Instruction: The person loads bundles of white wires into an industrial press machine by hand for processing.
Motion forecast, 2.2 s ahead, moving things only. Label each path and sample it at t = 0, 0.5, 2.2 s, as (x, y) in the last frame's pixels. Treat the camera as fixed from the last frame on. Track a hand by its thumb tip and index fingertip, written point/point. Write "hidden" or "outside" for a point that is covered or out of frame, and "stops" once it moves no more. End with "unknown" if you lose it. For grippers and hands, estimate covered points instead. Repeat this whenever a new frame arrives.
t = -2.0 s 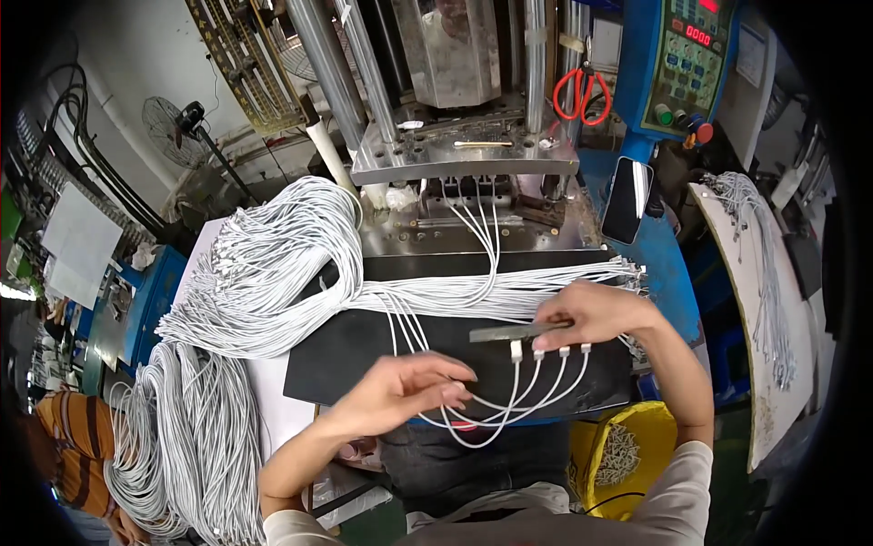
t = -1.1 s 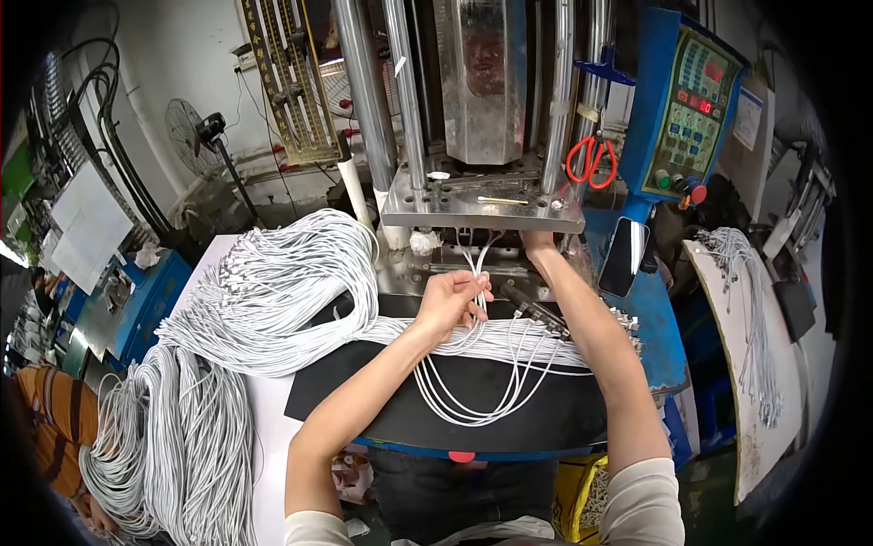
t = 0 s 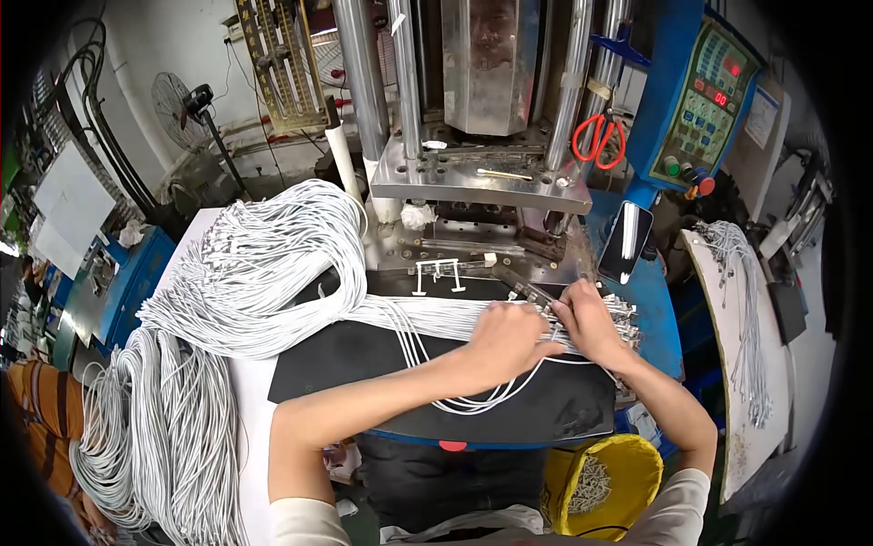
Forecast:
bunch of four white cables: (484, 396) (523, 300) (490, 293)
left hand: (555, 346)/(536, 336) (540, 267)/(525, 269) (473, 498)/(472, 462)
right hand: (555, 311)/(569, 302) (560, 186)/(552, 179) (400, 251)/(411, 222)

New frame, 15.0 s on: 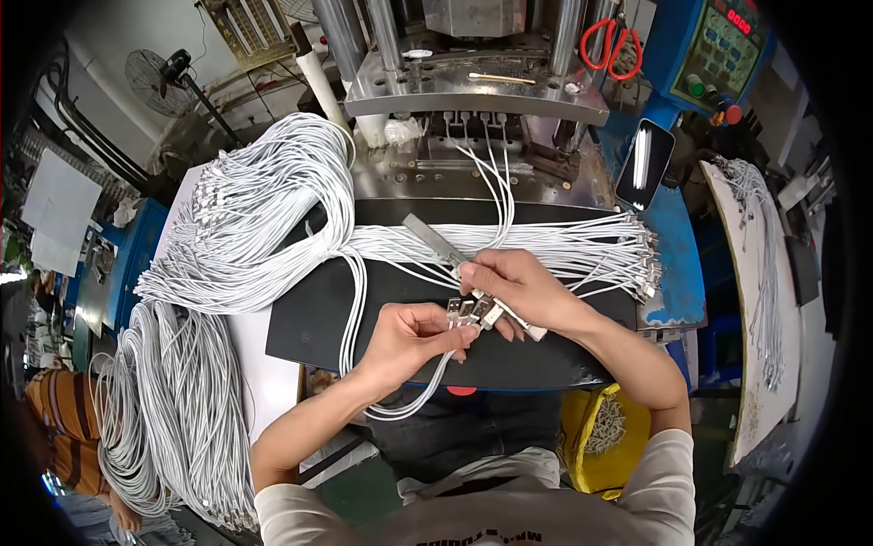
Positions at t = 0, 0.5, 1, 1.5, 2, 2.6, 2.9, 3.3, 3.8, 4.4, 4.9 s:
metal connector fixture bar: hidden hidden hidden hidden hidden (493, 157) (462, 180) (450, 171) hidden hidden hidden
metal connector fixture bar: (467, 270) (483, 277) (483, 297) (585, 230) (553, 218) (553, 218) (547, 215) (540, 211) hidden hidden hidden
bunch of four white cables: (505, 221) (505, 221) (505, 221) (505, 221) (478, 212) (423, 230) (270, 189) hidden hidden hidden hidden
bunch of four white cables: (423, 396) (426, 405) (426, 405) (480, 356) (472, 356) (472, 356) (472, 356) (486, 353) (498, 240) (495, 235) (492, 218)
white plastic molding runner: hidden hidden hidden hidden hidden (455, 154) (423, 193) stops
left hand: (468, 333)/(469, 333) (463, 323)/(464, 337) (449, 302)/(471, 342) (455, 206)/(447, 200) (480, 191)/(490, 205) (434, 225)/(438, 244) (251, 166)/(270, 189) (571, 285)/(553, 269) (512, 179)/(493, 183) (516, 189)/(474, 121) (518, 353)/(528, 286)
right hand: (466, 273)/(471, 296) (474, 307)/(471, 303) (471, 333)/(483, 320) (574, 244)/(580, 242) (533, 131)/(534, 123) (504, 143)/(509, 142) (498, 188)/(505, 164) (573, 226)/(583, 222) (521, 114)/(520, 107) (497, 160)/(488, 125) (524, 347)/(521, 279)

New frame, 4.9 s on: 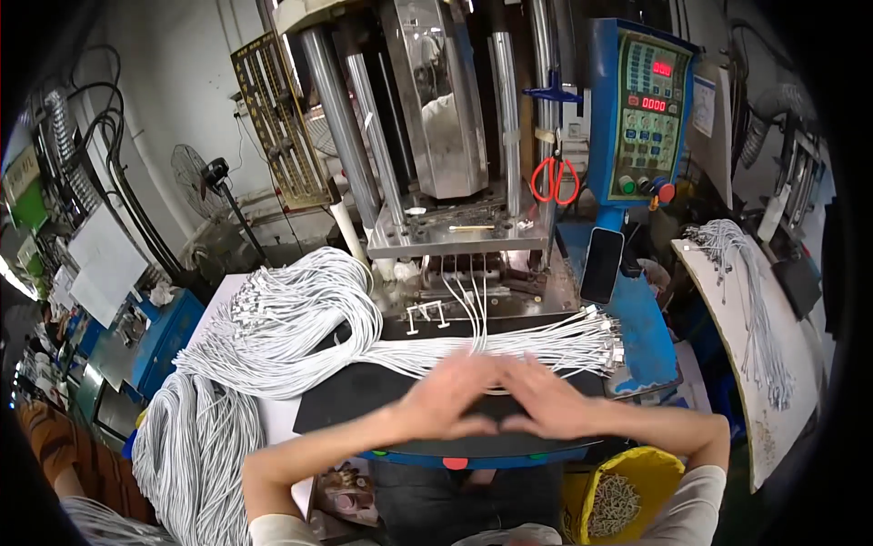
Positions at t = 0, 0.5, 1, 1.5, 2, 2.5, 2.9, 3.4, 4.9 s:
left hand: (496, 428)/(499, 376) (380, 453)/(384, 482) (386, 458)/(388, 483) (439, 479)/(437, 490) (521, 445)/(523, 388) (514, 434)/(507, 390) (499, 466)/(518, 452) (234, 371)/(458, 475) (290, 319)/(459, 370)
right hand: (503, 426)/(496, 373) (536, 455)/(519, 411) (533, 462)/(519, 415) (490, 402)/(490, 341) (494, 297)/(485, 303) (464, 310)/(453, 290) (510, 312)/(505, 287) (507, 317)/(504, 289) (516, 310)/(513, 285)

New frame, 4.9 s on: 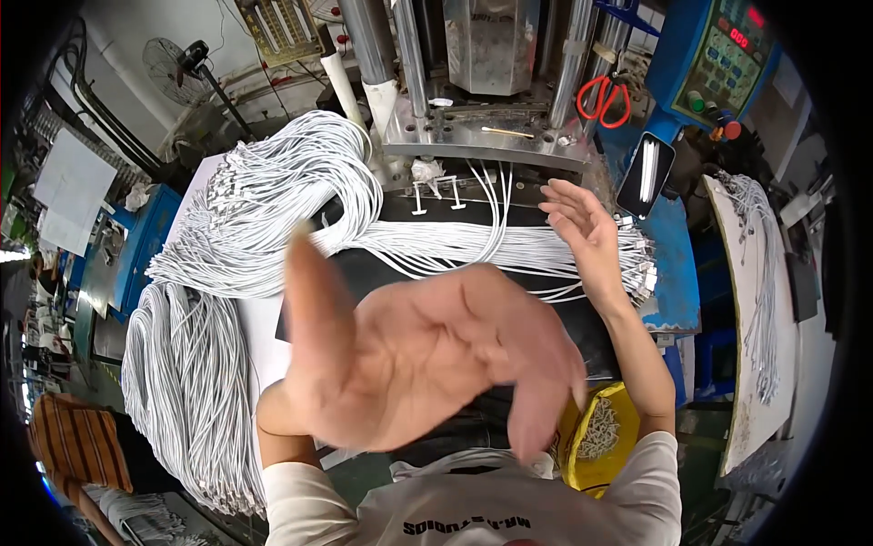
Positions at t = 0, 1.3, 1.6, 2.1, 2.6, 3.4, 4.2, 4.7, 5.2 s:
metal connector fixture bar: hidden hidden hidden hidden hidden hidden (480, 200) (491, 229) (481, 253)
long bundle of white cables: (484, 246) (471, 238) (452, 237) (474, 235) (476, 240) (483, 249) (484, 256) stops
left hand: (262, 251)/(569, 374) (425, 247)/(413, 225) (417, 238)/(403, 230) (423, 227)/(406, 225) (421, 234)/(405, 227) (395, 242)/(392, 228) (479, 319)/(485, 328) (456, 296)/(457, 295) (469, 317)/(467, 309)
right hand: (555, 215)/(553, 184) (504, 290)/(490, 231) (488, 255)/(466, 216) (582, 238)/(568, 198) (516, 192)/(520, 182) (644, 257)/(636, 241) (509, 316)/(484, 289) (541, 245)/(549, 223) (480, 254)/(481, 272)

